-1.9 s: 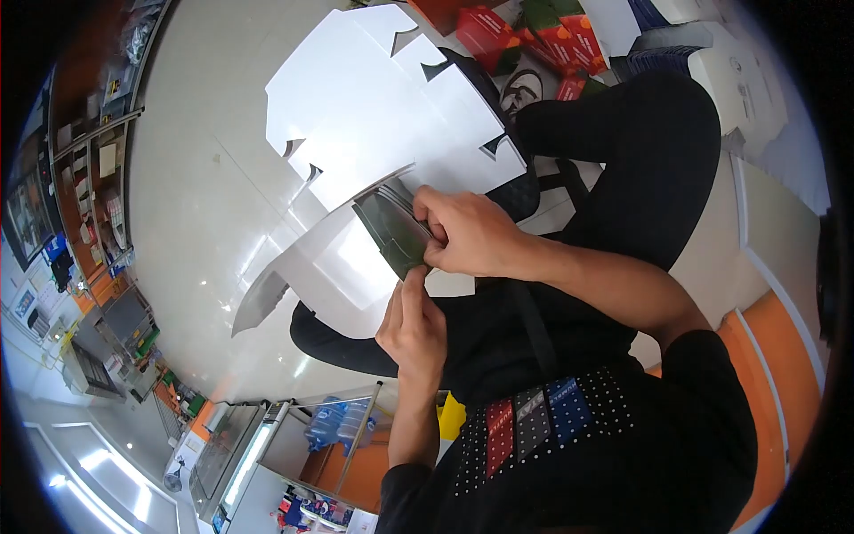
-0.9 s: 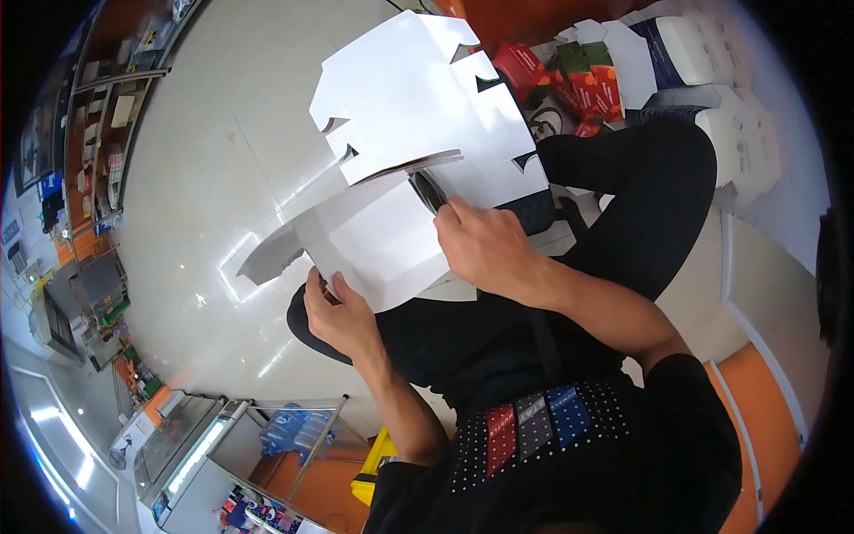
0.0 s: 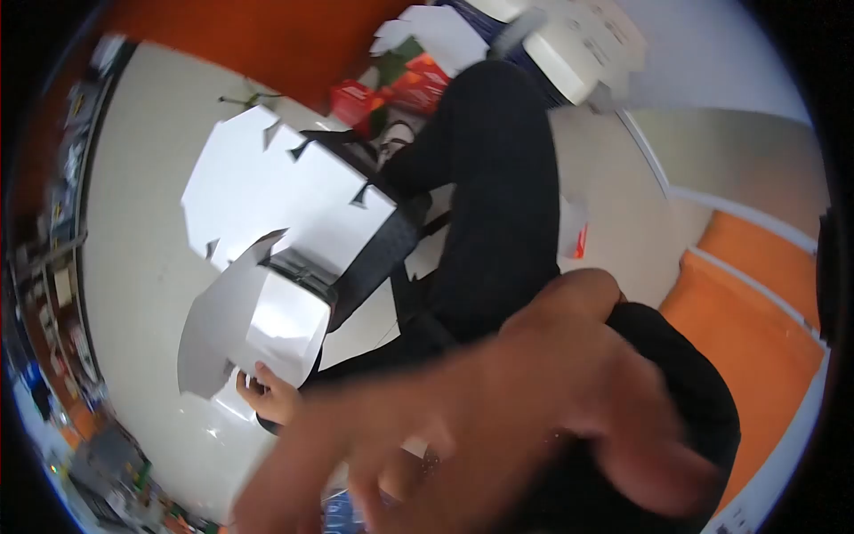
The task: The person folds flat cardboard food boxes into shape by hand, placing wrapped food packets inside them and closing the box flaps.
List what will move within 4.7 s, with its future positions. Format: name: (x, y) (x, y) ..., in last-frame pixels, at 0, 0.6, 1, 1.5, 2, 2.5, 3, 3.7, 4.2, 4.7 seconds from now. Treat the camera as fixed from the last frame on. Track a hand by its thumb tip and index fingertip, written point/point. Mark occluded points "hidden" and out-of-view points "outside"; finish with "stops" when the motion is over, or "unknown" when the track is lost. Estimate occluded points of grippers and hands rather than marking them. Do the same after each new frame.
stack of nested cardboard food boxes: (267, 320) (278, 314) (280, 313) (214, 344) (249, 353) (249, 345) (258, 337) (259, 342) (261, 336) (267, 337)
red and green food box, white inside: (430, 51) (429, 47) (409, 39) (294, 311) (217, 355) (235, 348) (238, 340) (233, 343) (239, 335) (245, 337)
left hand: (257, 364)/(245, 367) (253, 358)/(240, 361) (248, 361)/(241, 359) (259, 421)/(248, 374) (252, 379)/(232, 373) (251, 391)/(226, 387) (271, 335)/(266, 306) (278, 312)/(282, 293) (275, 309)/(276, 289) (279, 303)/(281, 287)
right hand: (516, 468)/outside (434, 69)/(441, 59) (427, 26)/(426, 26) (368, 393)/(332, 386) (281, 363)/(247, 347) (298, 306)/(273, 280) (286, 276)/(279, 258) (284, 263)/(282, 256) (295, 273)/(279, 267) (296, 279)/(285, 270)

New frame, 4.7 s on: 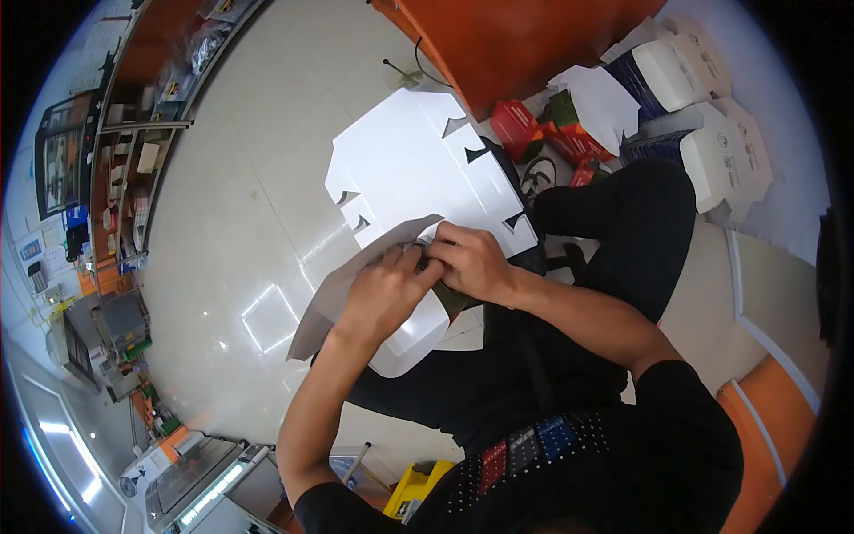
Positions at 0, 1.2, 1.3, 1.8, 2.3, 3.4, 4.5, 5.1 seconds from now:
stack of nested cardboard food boxes: (390, 304) (393, 316) (389, 316) (386, 312) (383, 312) (386, 315) (402, 239) (400, 234)
red and green food box, white inside: (374, 296) (384, 314) (381, 315) (377, 308) (377, 307) (378, 309) (391, 229) (390, 223)
left hand: (418, 281)/(427, 268) (450, 351)/(465, 329) (447, 351)/(461, 330) (449, 331)/(460, 314) (455, 322)/(456, 311) (380, 364)/(347, 363) (367, 281)/(352, 263) (384, 285)/(352, 269)
right hand: (436, 266)/(433, 255) (469, 306)/(463, 298) (471, 312)/(465, 304) (473, 313)/(468, 305) (470, 315)/(469, 308) (457, 309)/(465, 299) (488, 214)/(488, 207) (465, 192)/(476, 189)

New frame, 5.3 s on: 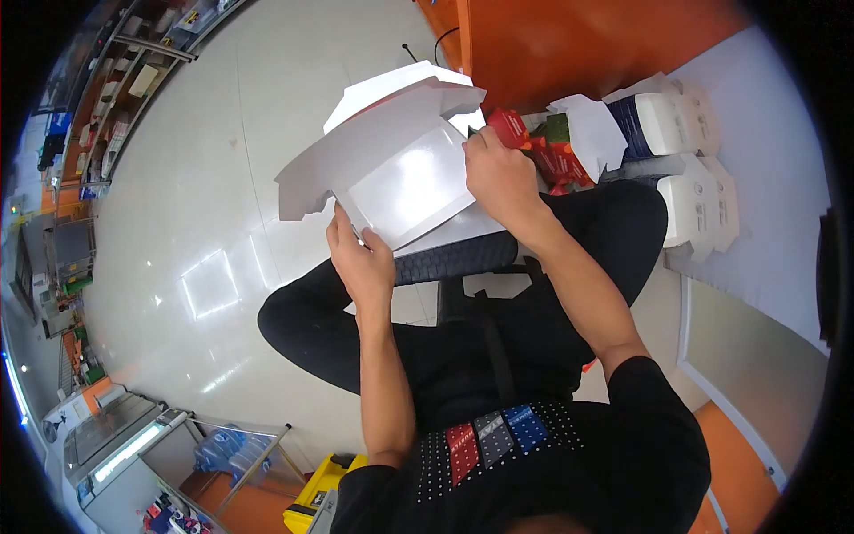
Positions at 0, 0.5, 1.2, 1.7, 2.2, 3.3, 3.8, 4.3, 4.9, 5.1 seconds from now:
stack of nested cardboard food boxes: (398, 178) (398, 178) (398, 178) (409, 174) (387, 184) (401, 179) (355, 191) (389, 186) (401, 166) (401, 171)
red and green food box, white inside: (390, 166) (388, 164) (386, 160) (394, 154) (371, 171) (385, 165) (355, 184) hidden hidden hidden
red and green food box, white inside: (580, 136) (580, 136) (580, 136) (580, 136) (585, 137) (624, 129) (474, 129) (376, 159) (372, 157) (364, 163)
left hand: (364, 233)/(338, 202) (368, 233)/(337, 202) (336, 191)/(334, 195) (334, 187)/(329, 197) (336, 195)/(336, 206) (331, 222)/(324, 216) (345, 222)/(350, 190) (354, 241)/(335, 221) (418, 144)/(450, 129) (408, 141)/(449, 131)
right hand: (470, 156)/(474, 154) (458, 137)/(462, 134) (445, 127)/(449, 125) (449, 113)/(459, 120) (599, 163)/(612, 159) (634, 164)/(636, 164) (575, 232)/(566, 216) (469, 208)/(453, 201) (488, 131)/(490, 126) (445, 133)/(448, 123)

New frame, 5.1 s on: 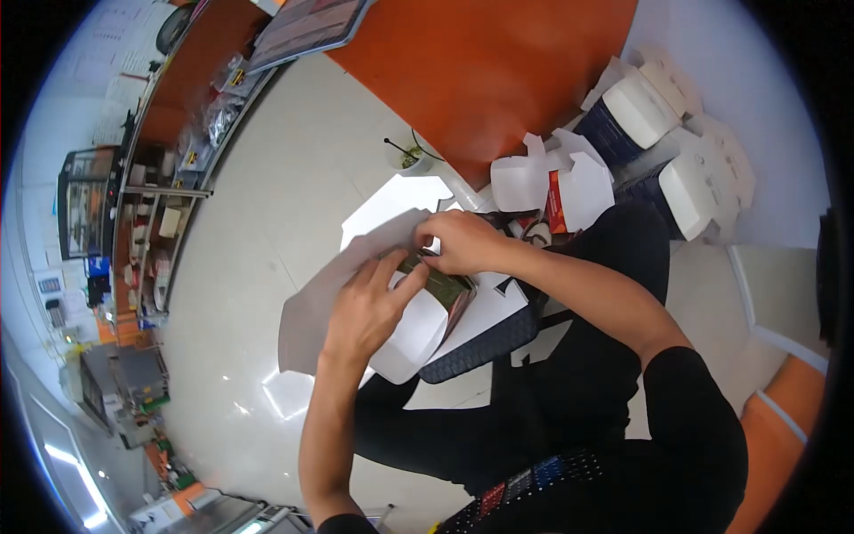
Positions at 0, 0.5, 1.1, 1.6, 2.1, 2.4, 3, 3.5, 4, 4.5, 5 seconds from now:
stack of nested cardboard food boxes: (398, 310) (403, 307) (395, 299) (397, 300) (397, 302) (396, 311) (400, 309) (400, 308) (379, 330) (343, 306) (390, 343)
red and green food box, white inside: (374, 300) (384, 301) (378, 297) (380, 298) (380, 300) (382, 305) (386, 303) (388, 303) (377, 320) (343, 295) hidden
red and green food box, white inside: (522, 179) (522, 179) (522, 179) (522, 179) (522, 179) (522, 179) (522, 179) (524, 169) (511, 111) (387, 364) (367, 325)
left hand: (391, 287)/(419, 270) (410, 286)/(434, 269) (453, 317)/(461, 293) (455, 317)/(467, 302) (468, 321)/(460, 294) (365, 360)/(344, 358) (372, 362)/(358, 352) (370, 361)/(356, 352) (350, 375)/(333, 358) (374, 369)/(359, 358) (340, 351)/(336, 355)
right hand: (427, 255)/(427, 244) (428, 249)/(433, 247) (446, 270)/(440, 267) (478, 293)/(478, 292) (460, 291)/(468, 283) (451, 297)/(457, 285) (472, 206)/(486, 220) (542, 177)/(542, 174) (652, 117)/(659, 91) (389, 317)/(352, 336) (425, 272)/(425, 232)

